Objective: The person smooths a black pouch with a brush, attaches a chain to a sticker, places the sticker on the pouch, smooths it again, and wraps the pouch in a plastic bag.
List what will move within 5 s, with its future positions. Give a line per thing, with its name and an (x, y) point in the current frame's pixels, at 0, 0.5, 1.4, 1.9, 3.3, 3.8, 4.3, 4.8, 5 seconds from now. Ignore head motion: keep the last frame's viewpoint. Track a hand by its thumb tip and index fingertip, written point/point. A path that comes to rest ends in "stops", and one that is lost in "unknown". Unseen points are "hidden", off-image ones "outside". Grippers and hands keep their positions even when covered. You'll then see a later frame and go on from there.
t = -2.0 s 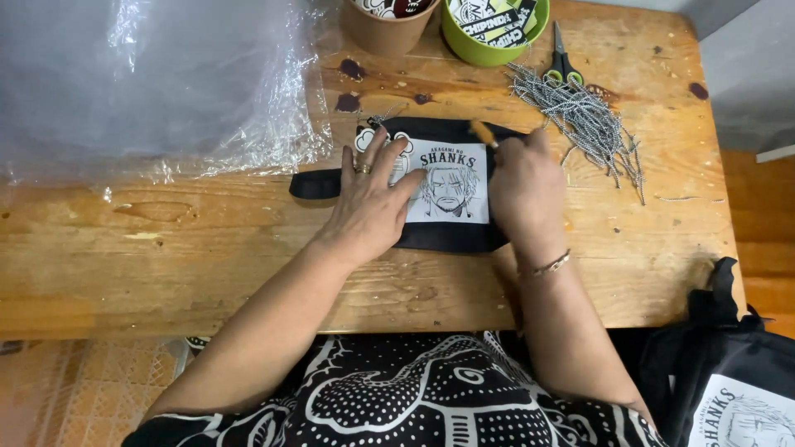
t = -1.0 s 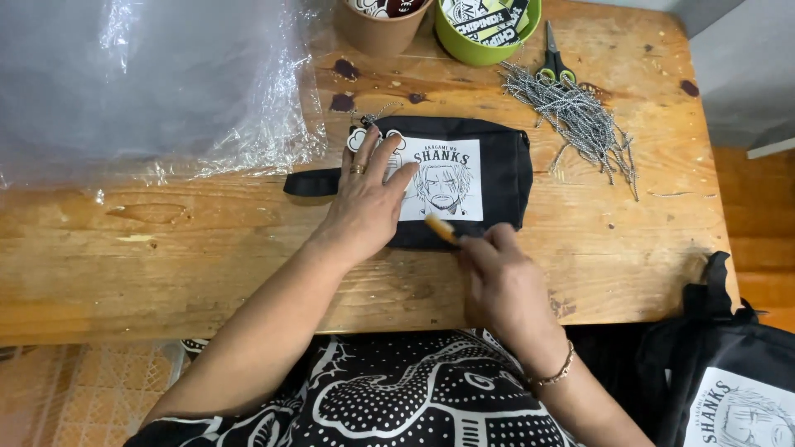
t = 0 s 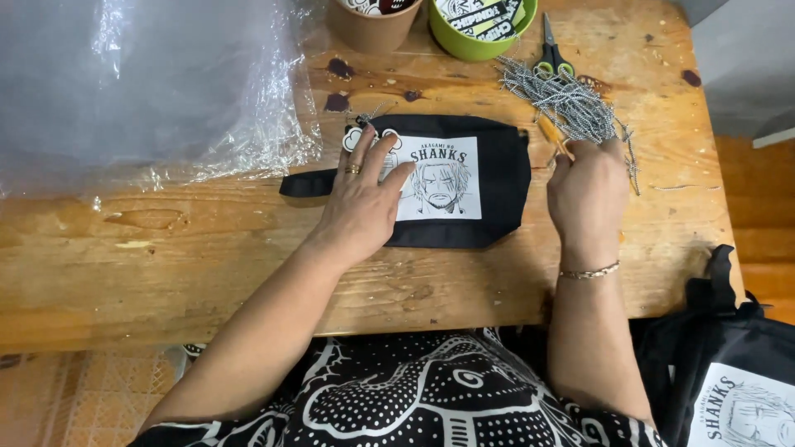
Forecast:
orange toothbrush: (563, 149) (520, 134) (418, 205) (522, 165) (444, 172) (475, 198) (486, 149) (465, 121) (467, 134)
left hand: (397, 193)/(409, 171) (400, 195)/(413, 163) (386, 193)/(385, 167) (399, 202)/(420, 170) (397, 197)/(417, 155) (394, 198)/(411, 160) (388, 198)/(412, 151) (394, 194)/(410, 166) (404, 191)/(405, 174)
right hand: (563, 161)/(567, 150) (517, 144)/(515, 133) (440, 219)/(422, 210) (532, 197)/(528, 171) (455, 213)/(443, 179) (494, 237)/(480, 205) (494, 182)/(490, 157) (479, 148)/(471, 138) (476, 169)/(471, 151)

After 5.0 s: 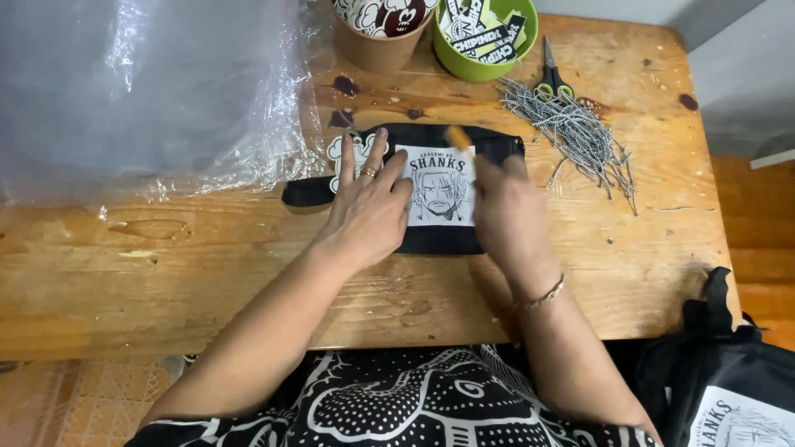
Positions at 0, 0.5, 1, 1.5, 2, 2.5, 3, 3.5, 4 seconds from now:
black pouch with white Shanks print and skull tag: (436, 187) (433, 189) (430, 187) (421, 184) (422, 184) stops
orange toothbrush: (468, 151) (462, 168) (434, 240) (521, 205) (425, 198) (488, 153) (446, 218) (536, 137) (511, 169)
left hand: (406, 206)/(406, 189) (415, 202)/(403, 192) (396, 194)/(407, 168) (382, 208)/(397, 178) (385, 208)/(406, 182) (384, 207)/(403, 182) (389, 206)/(401, 188) (389, 204)/(398, 195) (406, 209)/(414, 191)
right hand: (477, 186)/(473, 168) (471, 192)/(467, 174) (455, 257)/(442, 243) (541, 224)/(537, 204) (460, 211)/(445, 194) (509, 165)/(508, 153) (481, 235)/(472, 219) (559, 154)/(556, 137) (486, 159)/(480, 140)

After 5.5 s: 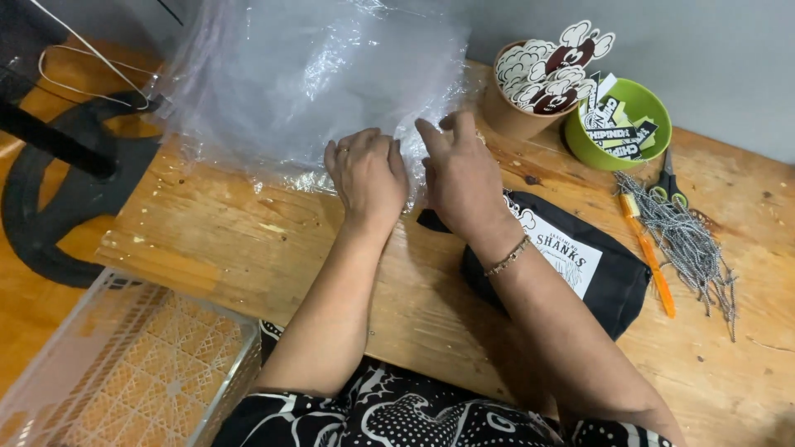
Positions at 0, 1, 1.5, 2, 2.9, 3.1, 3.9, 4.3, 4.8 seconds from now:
black pouch with white Shanks print and skull tag: (559, 266) (559, 266) (559, 266) (559, 266) (559, 266) (559, 266) (559, 266) (559, 266) (560, 282)
clear plastic bag: (360, 112) (408, 226) (460, 231) (533, 192) (515, 336) (471, 236) (436, 219) (439, 223) (417, 219)
left hand: (396, 143)/(393, 147) (530, 283)/(515, 270) (554, 333)/(547, 279) (534, 186)/(549, 207) (680, 366)/(669, 324) (569, 276)/(523, 177) (546, 302)/(531, 263) (520, 238)/(514, 238) (511, 219)/(506, 220)
right hand: (430, 160)/(421, 126) (537, 260)/(547, 233) (621, 252)/(620, 242) (511, 290)/(544, 261) (597, 330)/(567, 303) (561, 303)/(551, 285) (565, 239)/(583, 210) (586, 228)/(604, 208) (534, 269)/(579, 225)

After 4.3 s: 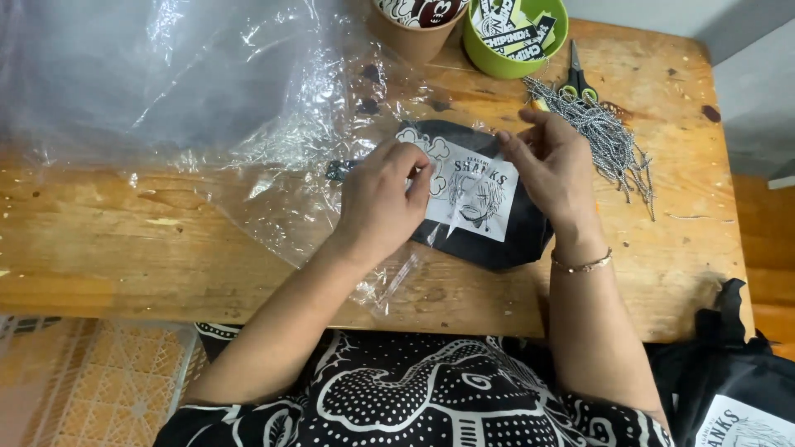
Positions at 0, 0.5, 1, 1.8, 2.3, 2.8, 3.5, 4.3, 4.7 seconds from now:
black pouch with white Shanks print and skull tag: (471, 194) (475, 206) (511, 214) (521, 265) (497, 267) (472, 259) (468, 261) (486, 224) (514, 186)
clear plastic bag: (348, 174) (315, 174) (317, 176) (322, 177) (325, 180) (348, 142) (352, 134) (355, 129) (365, 129)
left hand: (433, 170)/(427, 171) (415, 151)/(410, 154) (419, 153)/(414, 142) (415, 153)/(438, 95) (437, 143)/(439, 135) (484, 167)/(485, 167) (481, 165)/(489, 142) (421, 187)/(430, 183) (422, 196)/(438, 180)
right hand: (496, 144)/(513, 119) (459, 199)/(496, 143) (519, 189)/(524, 163) (571, 231)/(570, 176) (540, 244)/(544, 204) (499, 231)/(509, 204) (491, 238)/(499, 202) (510, 209)/(533, 179) (535, 194)/(562, 170)

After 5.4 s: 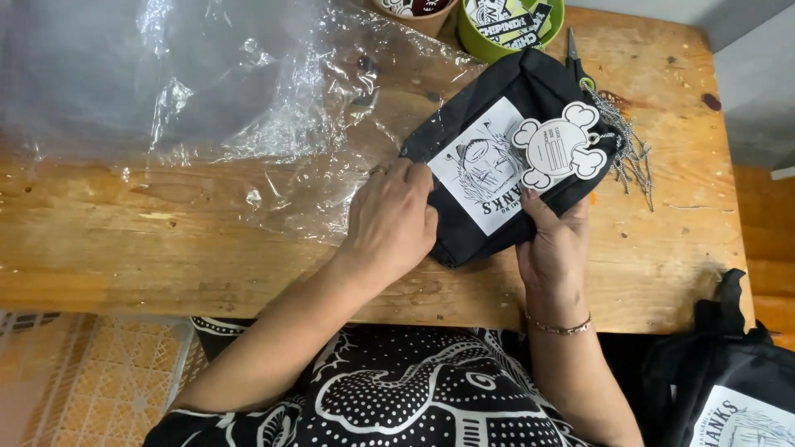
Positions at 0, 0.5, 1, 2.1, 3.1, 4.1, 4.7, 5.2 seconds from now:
black pouch with white Shanks print and skull tag: (497, 161) (473, 206) (462, 216) (477, 230) (483, 246) (515, 197) (495, 181) (478, 192)
clear plastic bag: (348, 130) (340, 130) (352, 138) (401, 131) (419, 124) (463, 125) (456, 128) (452, 127)
left hand: (420, 205)/(423, 193) (454, 159)/(424, 125) (453, 151)/(447, 157) (552, 175)/(560, 152) (550, 176)/(537, 141) (435, 160)/(398, 125) (482, 230)/(448, 200) (457, 238)/(418, 199)
right hand: (526, 186)/(556, 167) (492, 210)/(511, 192) (478, 212)/(505, 189) (507, 259)/(531, 211) (506, 262)/(516, 235) (547, 247)/(555, 216) (524, 227)/(536, 199) (533, 227)/(505, 248)

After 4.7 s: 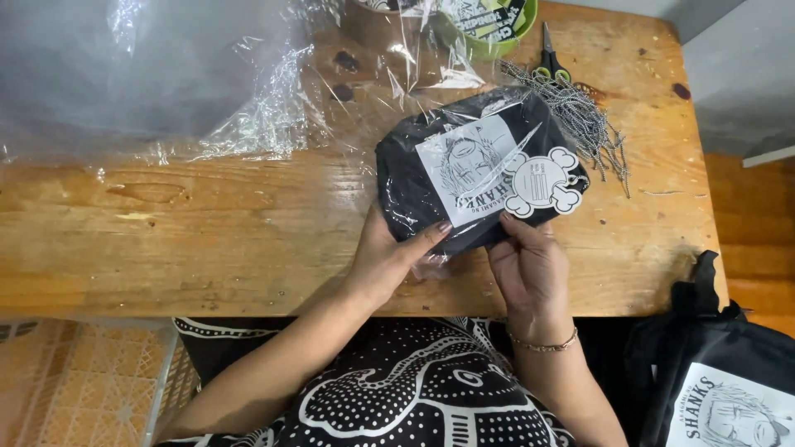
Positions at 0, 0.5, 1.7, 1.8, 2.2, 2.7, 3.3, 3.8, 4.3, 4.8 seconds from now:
black pouch with white Shanks print and skull tag: (476, 171) (460, 182) (440, 181) (437, 176) (432, 178) (427, 172) (421, 159) (422, 156) stops
clear plastic bag: (435, 118) (432, 119) (417, 117) (417, 117) (415, 118) (411, 115) (407, 110) (408, 107) (403, 100) (403, 101)
left hand: (463, 218)/(430, 191) (440, 227)/(401, 191) (415, 216)/(384, 186) (405, 211)/(372, 177) (408, 233)/(384, 190) (406, 235)/(379, 192) (414, 229)/(420, 180) (482, 183)/(483, 170) (501, 155)/(502, 149) (513, 163)/(509, 160)
right hand: (506, 216)/(517, 189) (515, 216)/(489, 238) (485, 213)/(528, 200) (518, 192)/(539, 188) (525, 192)/(525, 189) (498, 215)/(535, 184) (502, 216)/(529, 189) (513, 210)/(516, 197) (504, 198)/(502, 201) (489, 220)/(488, 196)

